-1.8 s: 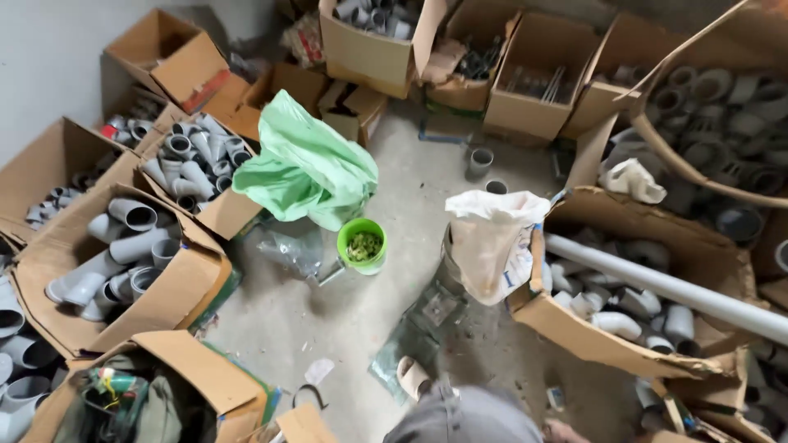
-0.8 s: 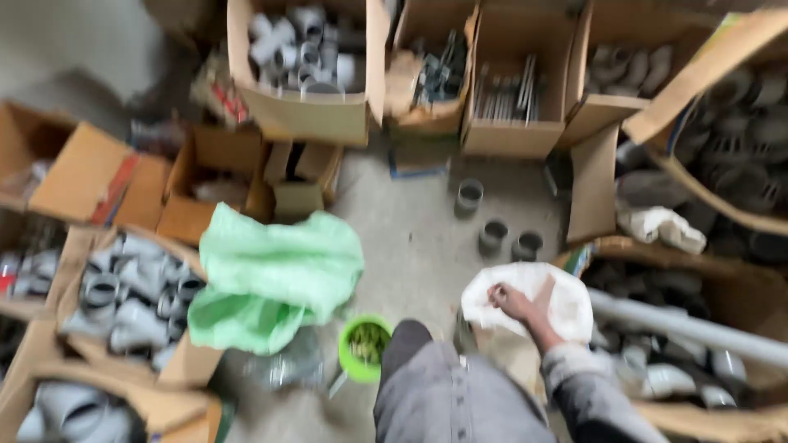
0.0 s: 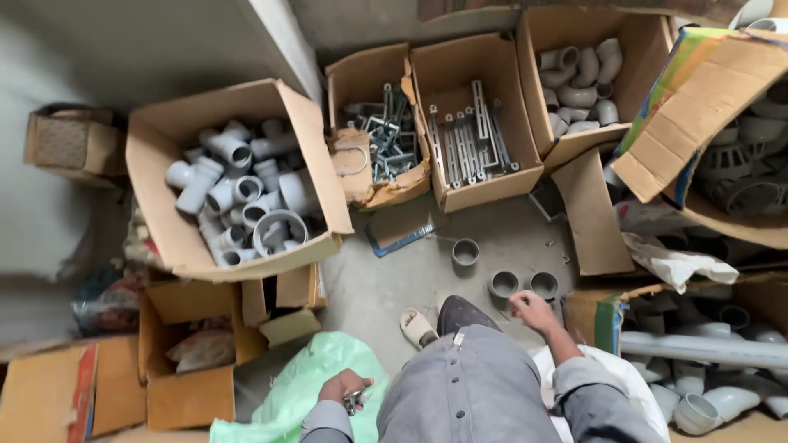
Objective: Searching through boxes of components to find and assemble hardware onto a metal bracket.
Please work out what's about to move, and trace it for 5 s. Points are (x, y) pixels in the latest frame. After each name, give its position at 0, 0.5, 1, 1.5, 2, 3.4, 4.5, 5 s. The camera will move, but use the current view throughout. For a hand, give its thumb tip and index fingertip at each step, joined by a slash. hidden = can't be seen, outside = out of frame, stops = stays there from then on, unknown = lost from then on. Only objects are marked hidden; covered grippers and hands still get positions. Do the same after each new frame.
bunch of keys with round fob: (353, 400) (348, 303) (351, 210) (341, 194) (325, 192) (397, 228) stops
left hand: (375, 378)/(363, 393) (358, 291)/(358, 292) (361, 190)/(366, 194) (359, 183)/(370, 182) (337, 173)/(350, 179) (401, 225)/(406, 222) stops
right hand: (512, 299)/(511, 302) (475, 229)/(480, 240) (446, 161)/(449, 167) (440, 192)/(441, 195) (416, 180)/(424, 181) (404, 174)/(407, 162) (399, 189)/(402, 184) (400, 192)/(398, 187)

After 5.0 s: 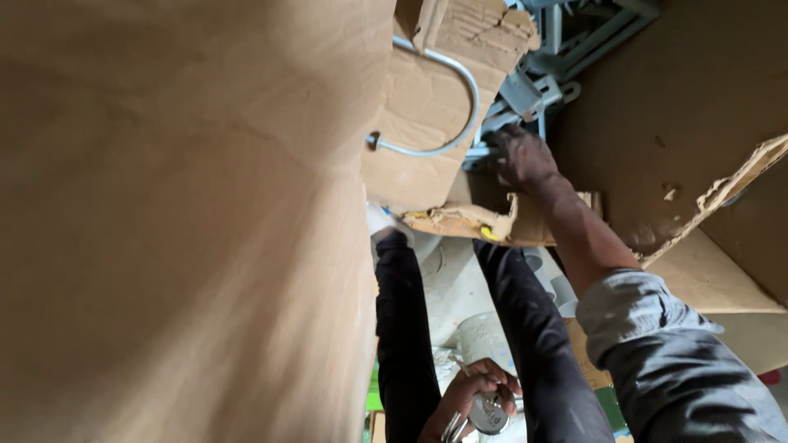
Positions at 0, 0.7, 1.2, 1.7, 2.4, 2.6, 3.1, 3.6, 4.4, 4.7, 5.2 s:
bunch of keys with round fob: (485, 412) (477, 427) outside outside outside outside outside outside outside outside outside
stack of metal brackets: (496, 138) (552, 133) outside outside outside outside outside outside outside outside outside
left hand: (490, 383)/(499, 382) (479, 396)/(481, 403) outside outside outside outside outside outside outside outside outside
right hand: (491, 163)/(491, 136) (559, 161)/(570, 118) outside outside outside outside outside outside outside outside (358, 401)/(348, 390)

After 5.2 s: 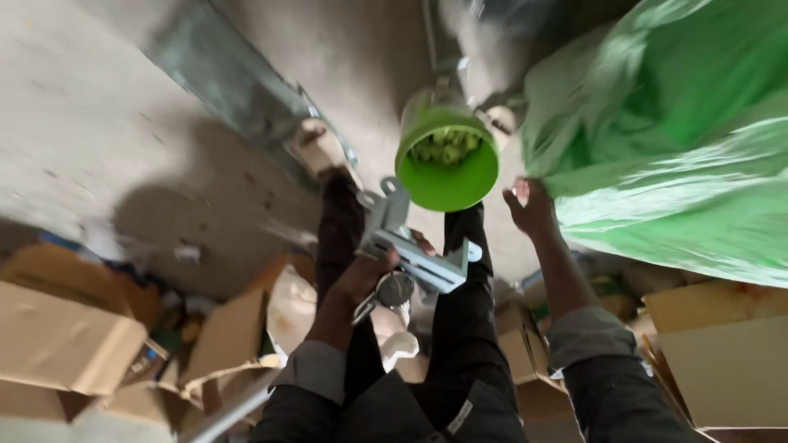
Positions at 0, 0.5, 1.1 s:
bunch of keys with round fob: (392, 290) (368, 238) (378, 242)
stack of metal brackets: (412, 252) (375, 209) (394, 217)
green bucket of fittings: (446, 154) (446, 147) (446, 84)
left hand: (401, 265)/(421, 242) (353, 209)/(378, 204) (371, 207)/(397, 208)
right hand: (506, 193)/(521, 180) (437, 200)/(434, 183) (428, 148)/(442, 136)

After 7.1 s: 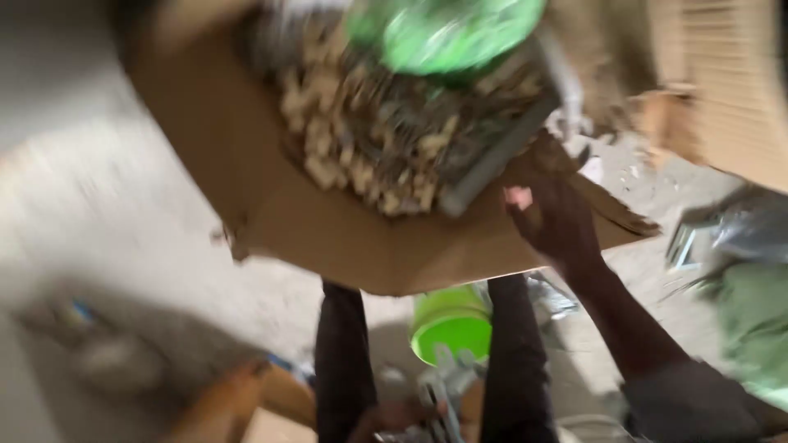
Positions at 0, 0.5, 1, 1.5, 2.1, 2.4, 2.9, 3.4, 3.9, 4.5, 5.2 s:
bunch of keys with round fob: hidden (398, 418) (389, 396) (396, 398) (393, 401) (394, 402) (396, 396) (397, 398) (397, 394) (395, 393) (398, 387)
stack of metal brackets: hidden (435, 374) (420, 352) (429, 350) (424, 353) (425, 354) (426, 351) (426, 351) (426, 348) stops
handful of small metal fasteners: hidden hidden hidden hidden (417, 134) (429, 142) (451, 155) (448, 168) hidden hidden hidden
right hand: (502, 214)/(518, 203) (391, 135)/(389, 132) (401, 137)/(400, 138) (388, 123)/(387, 130) (398, 130)/(407, 128) (381, 130)/(386, 127) (440, 145)/(443, 154) (439, 181)/(437, 178) (395, 145)/(405, 117) (425, 211)/(412, 204) (416, 154)/(413, 126)

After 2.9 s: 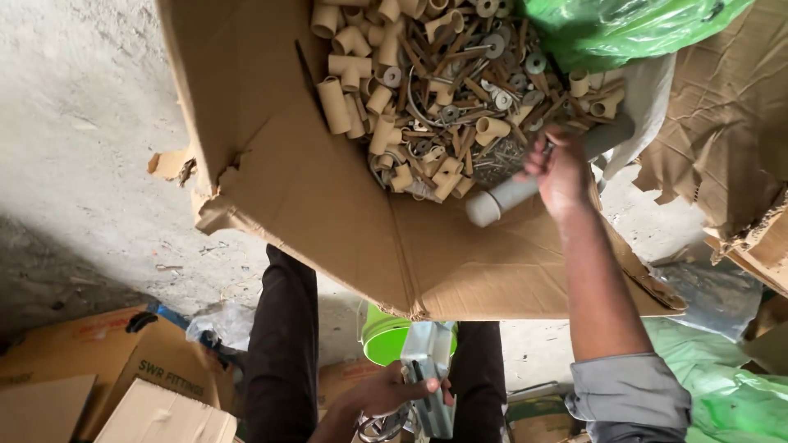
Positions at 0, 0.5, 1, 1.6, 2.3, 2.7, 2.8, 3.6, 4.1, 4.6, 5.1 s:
handful of small metal fasteners: (545, 148) (502, 155) hidden hidden hidden hidden hidden hidden (466, 110) (467, 112) (470, 136)
left hand: (439, 384)/(443, 386) (438, 383)/(443, 386) (438, 380)/(443, 387) (440, 377)/(445, 380) (440, 368)/(444, 379) (441, 367)/(445, 378) (439, 367)/(444, 376) (438, 365)/(448, 359) (435, 364)/(444, 360) (439, 368)/(445, 373) (439, 368)/(445, 371)
right hand: (539, 129)/(533, 141) (485, 165)/(483, 161) (469, 102)/(496, 68) (454, 195)/(439, 180) (482, 124)/(499, 86) (482, 99)/(482, 91) (480, 104)/(481, 101) (468, 101)/(464, 102) (454, 116)/(458, 102) (438, 109)/(446, 114) (442, 140)/(440, 138)

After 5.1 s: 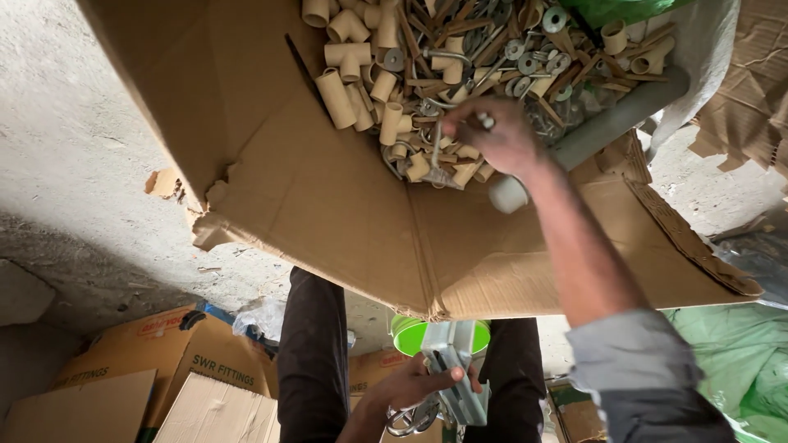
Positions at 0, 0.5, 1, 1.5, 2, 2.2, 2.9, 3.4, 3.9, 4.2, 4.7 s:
bunch of keys with round fob: (411, 417) (414, 415) (412, 414) (415, 413) (423, 414) outside (431, 441) (420, 429) (427, 427) (421, 427) (419, 427)
stack of metal brackets: (454, 369) (455, 366) (453, 366) (455, 366) (457, 362) (449, 391) (465, 384) (458, 375) stops
handful of small metal fasteners: (481, 121) (445, 209) (428, 193) (433, 191) (508, 334) (530, 266) (587, 93) (598, 99) (586, 69) (584, 46) (578, 62)
left hand: (461, 370)/(469, 372) (463, 366)/(471, 363) (464, 368)/(470, 368) (465, 368)/(468, 362) (470, 375)/(477, 372) (455, 401)/(468, 396) (471, 404)/(482, 399) (466, 389)/(478, 387) (467, 384)/(479, 382) stops
right hand: (449, 128)/(448, 126) (419, 197)/(410, 219) (410, 178)/(404, 196) (422, 167)/(414, 181) (492, 290)/(483, 321) (534, 382)/(544, 409) (559, 81)/(551, 85) (622, 75)/(612, 87) (602, 34)/(590, 54) (559, 18)/(567, 34) (551, 50)/(557, 62)

